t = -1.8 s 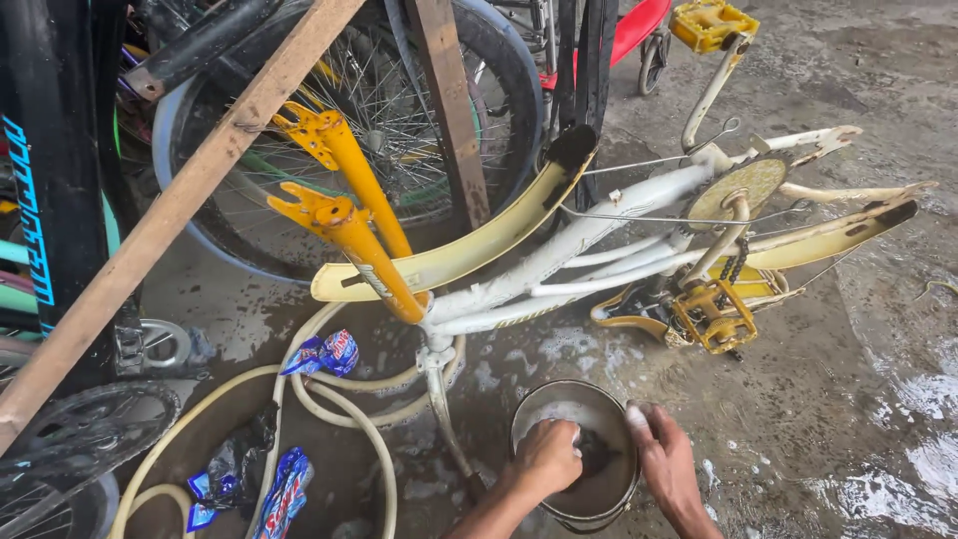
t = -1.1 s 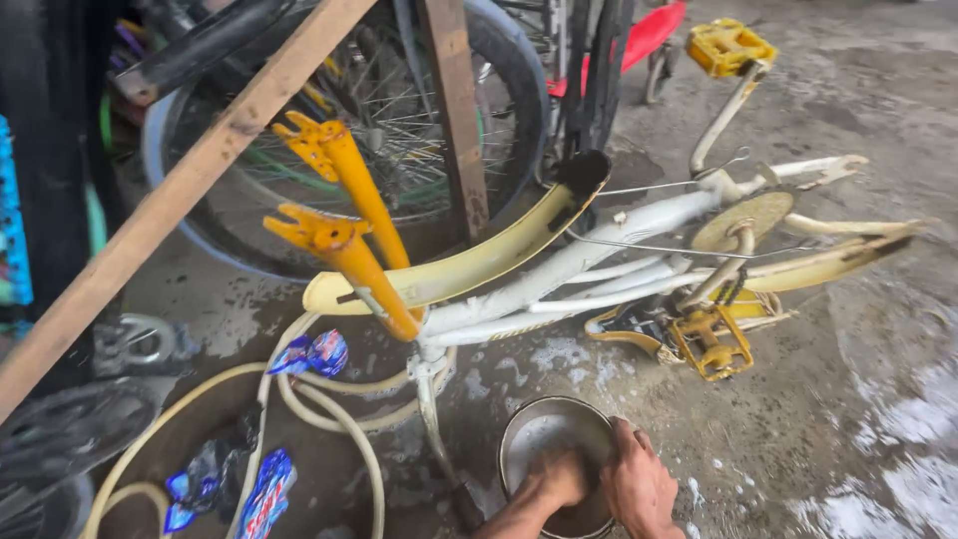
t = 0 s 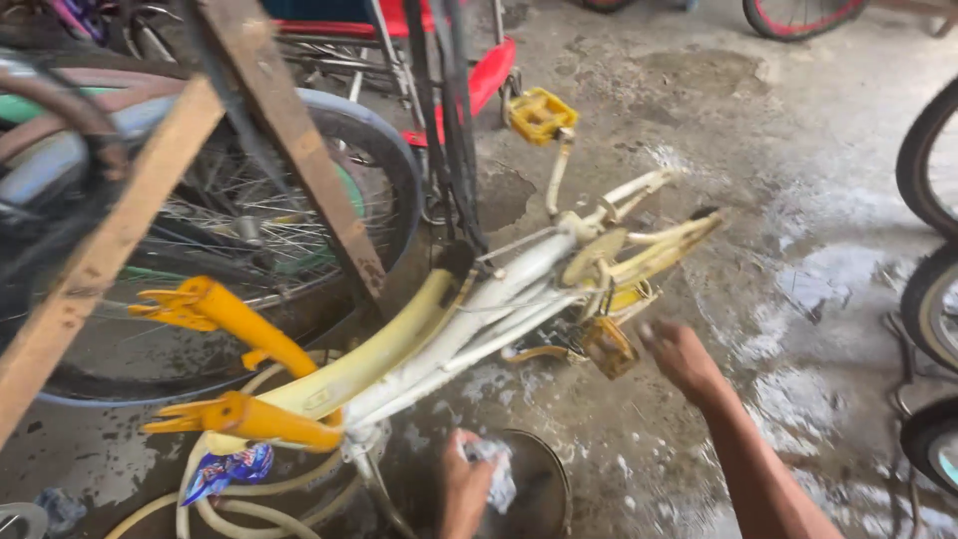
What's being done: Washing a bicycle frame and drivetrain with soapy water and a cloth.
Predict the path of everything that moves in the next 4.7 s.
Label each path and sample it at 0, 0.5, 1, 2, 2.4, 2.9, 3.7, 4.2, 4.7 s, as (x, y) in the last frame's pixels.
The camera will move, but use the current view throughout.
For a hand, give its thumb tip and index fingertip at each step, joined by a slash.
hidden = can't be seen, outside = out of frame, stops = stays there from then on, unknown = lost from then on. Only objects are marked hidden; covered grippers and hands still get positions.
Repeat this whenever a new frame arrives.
grey soapy cloth: (493, 469) (613, 273) (610, 256) (600, 286) (605, 276) (610, 293) (619, 276) (581, 292) (601, 342)
bicycle crankset with yellow pedals: (593, 255) (612, 252) (610, 240) (606, 252) (612, 249) (653, 245) (614, 248) (603, 256) (616, 253)
left hand: (500, 454)/(486, 441) (605, 294)/(630, 256) (606, 297)/(619, 261) (589, 309)/(589, 276) (609, 304)/(613, 264) (628, 259)/(641, 242) (607, 265)/(634, 232) (544, 308)/(564, 286) (577, 345)/(587, 321)
right hand: (643, 334)/(642, 333) (601, 361)/(581, 319) (596, 353)/(587, 338) (588, 369)/(574, 346) (572, 386)/(570, 359) (595, 375)/(588, 368) (618, 352)/(615, 354) (631, 340)/(636, 332) (678, 297)/(676, 298)

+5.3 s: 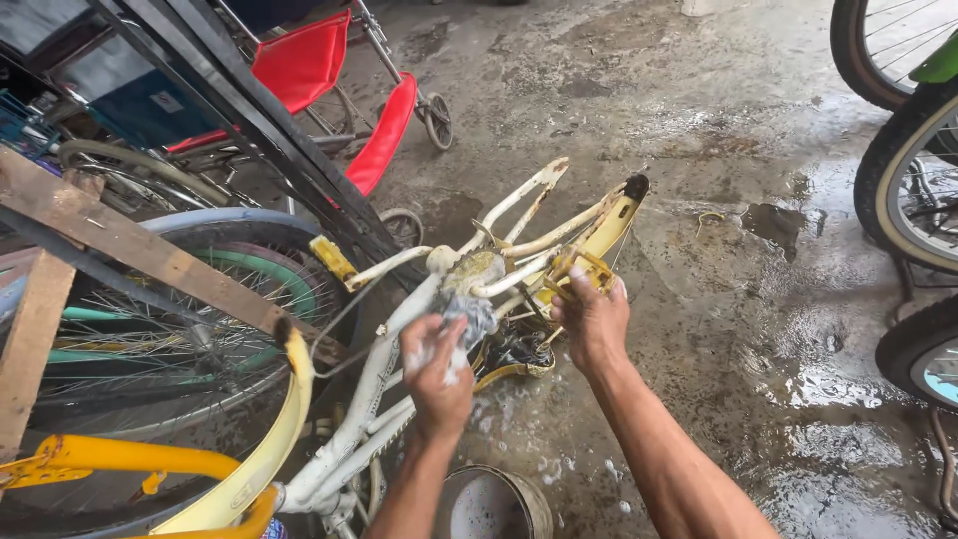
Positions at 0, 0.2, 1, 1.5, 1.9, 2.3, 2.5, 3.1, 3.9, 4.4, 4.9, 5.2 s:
grey soapy cloth: (467, 319) (472, 297) (471, 314) (465, 303) (479, 297) (479, 302) (469, 309) (460, 325) (469, 381) (474, 414) (473, 266) (484, 238)
bicycle crankset with yellow pedals: (473, 275) (471, 278) (476, 282) (471, 280) (468, 269) (471, 271) (469, 272) (471, 276) (436, 280) (440, 280) (445, 269) (464, 261)
left hand: (452, 346)/(456, 320) (465, 299)/(470, 284) (450, 315)/(461, 303) (437, 326)/(459, 301) (460, 297)/(474, 266) (491, 296)/(481, 262) (467, 321)/(459, 276) (426, 348)/(446, 315) (498, 523)/(497, 518) (452, 402)/(469, 390) (481, 298)/(487, 279) (485, 250)/(490, 238)
right hand: (575, 271)/(580, 266) (577, 267)/(575, 260) (539, 258)/(551, 245) (501, 273)/(518, 258) (509, 266)/(524, 247) (504, 268)/(522, 247) (502, 271)/(522, 250) (518, 262)/(535, 247) (508, 281)/(534, 228) (513, 268)/(536, 221) (513, 265)/(533, 218) (517, 271)/(556, 217)

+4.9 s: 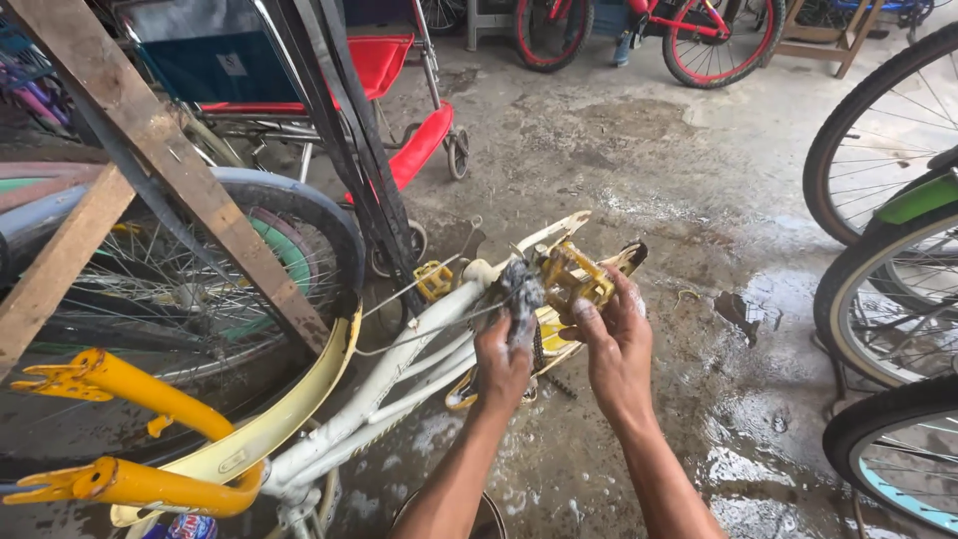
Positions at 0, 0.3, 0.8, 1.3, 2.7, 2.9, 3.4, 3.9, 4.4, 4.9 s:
grey soapy cloth: (521, 293) (536, 271) (564, 272) (577, 299) (443, 372) (488, 350) (485, 354) (491, 365) (476, 366) (496, 348)
bicycle crankset with yellow pedals: (512, 290) (512, 287) (519, 285) (511, 294) (500, 307) (503, 304) (506, 302) (513, 308) (506, 306) (513, 298)
wire fender stay: (419, 311) (419, 311) (410, 303) (198, 298) (215, 341) stops
left hand: (523, 325)/(531, 309) (539, 282)/(537, 272) (553, 327)/(544, 277) (560, 315)/(570, 284) (421, 393)/(431, 359) (465, 393)/(480, 344) (477, 374)/(480, 363) (477, 381)/(481, 373) (470, 375)/(470, 363) (485, 363)/(489, 363)
right hand: (582, 300)/(601, 264) (598, 306)/(645, 268) (468, 301)/(465, 303) (292, 355)/(274, 308) (481, 405)/(480, 398) (484, 409)/(486, 407) (491, 413)/(496, 418) (489, 415)/(495, 420) (489, 415)/(494, 416) (492, 413)/(494, 409)

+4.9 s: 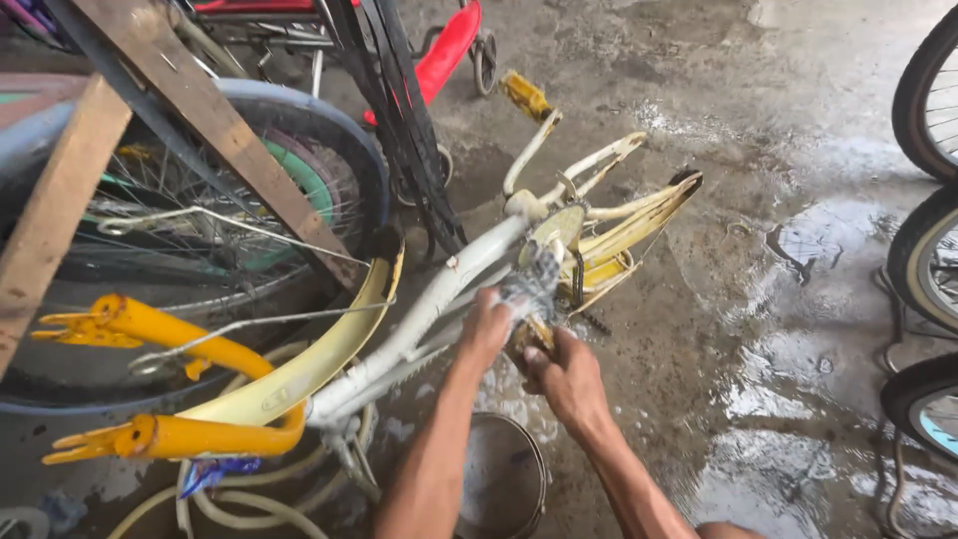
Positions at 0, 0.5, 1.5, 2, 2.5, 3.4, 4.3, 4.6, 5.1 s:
grey soapy cloth: (528, 290) (500, 329) (443, 356) (503, 391) (525, 317) (604, 279) (577, 245) (568, 269) (576, 259)
left hand: (517, 307)/(520, 306) (471, 372)/(469, 342) (469, 369)/(463, 340) (525, 406)/(516, 392) (531, 402)/(529, 379) (500, 371)/(513, 355) (531, 351)/(528, 330) (536, 355)/(533, 340) (535, 359)/(531, 341)
right hand: (529, 357)/(530, 353) (527, 351)/(517, 345) (514, 354)/(534, 316) (539, 321)/(539, 304) (519, 267)/(519, 266) (581, 292)/(590, 271) (560, 260)/(564, 243) (535, 304)/(520, 286) (572, 260)/(557, 250)

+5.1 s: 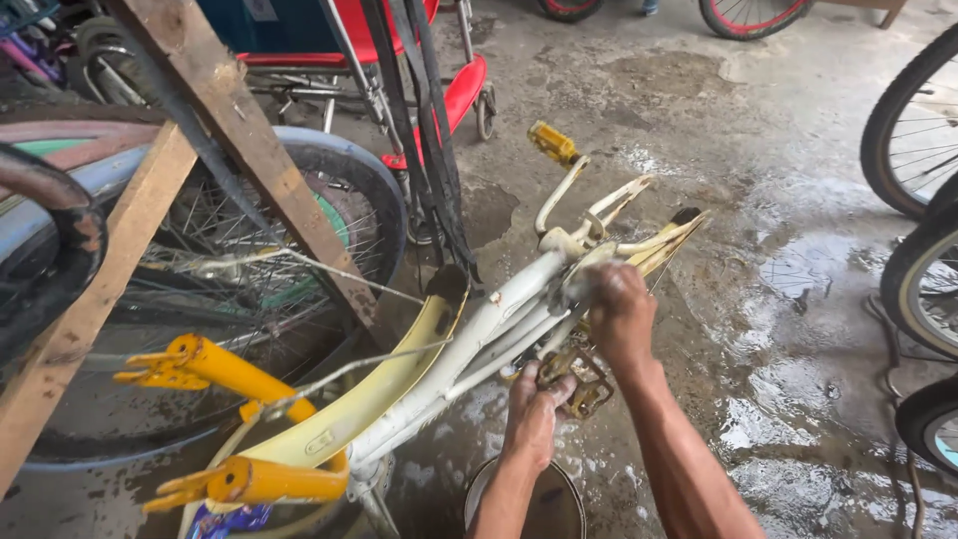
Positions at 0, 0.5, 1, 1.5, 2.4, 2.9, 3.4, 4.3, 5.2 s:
grey soapy cloth: (590, 281) (557, 324) (651, 322) (604, 430) stops
small scouring pad: hidden hidden hidden hidden (592, 317) (592, 246) (592, 250) (580, 269) (584, 266)
left hand: (570, 381)/(564, 363) (570, 379)/(566, 363) (527, 438)/(529, 425) outside/(544, 523) (586, 337)/(587, 303) (601, 280)/(602, 251) (602, 278)/(599, 263) (588, 293)/(587, 278) (595, 291)/(589, 282)
right hand: (606, 281)/(591, 271) (566, 335)/(579, 326) (669, 339)/(668, 328) (605, 344)/(603, 335) (579, 304)/(572, 284) (552, 324)/(551, 297) (567, 321)/(559, 296) (588, 320)/(574, 288) (584, 329)/(570, 294)

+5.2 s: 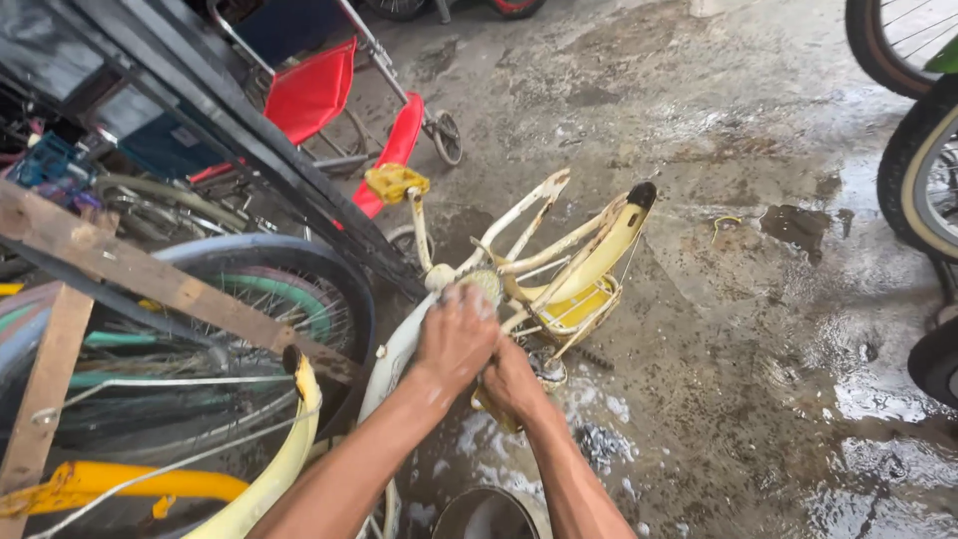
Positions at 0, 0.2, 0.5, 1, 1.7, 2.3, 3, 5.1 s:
bicycle crankset with yellow pedals: (474, 292) (471, 296) (469, 301) (474, 303) (467, 300) (465, 299) (470, 305) (463, 309)
small scouring pad: (470, 296) (472, 293) (446, 416) (452, 374) (461, 304) (443, 313) (458, 314) hidden
left hand: (487, 319)/(482, 311) (485, 319)/(483, 302) (467, 445)/(457, 417) (492, 525)/(473, 507) (476, 330)/(476, 324) (462, 342)/(465, 330) (474, 333)/(476, 325) unknown
right hand: (490, 358)/(468, 326) (493, 357)/(473, 332) (477, 368)/(475, 346) (541, 354)/(569, 348) (583, 301)/(589, 277) (579, 292)/(590, 268) (579, 293)/(592, 264) (573, 277)/(583, 236)

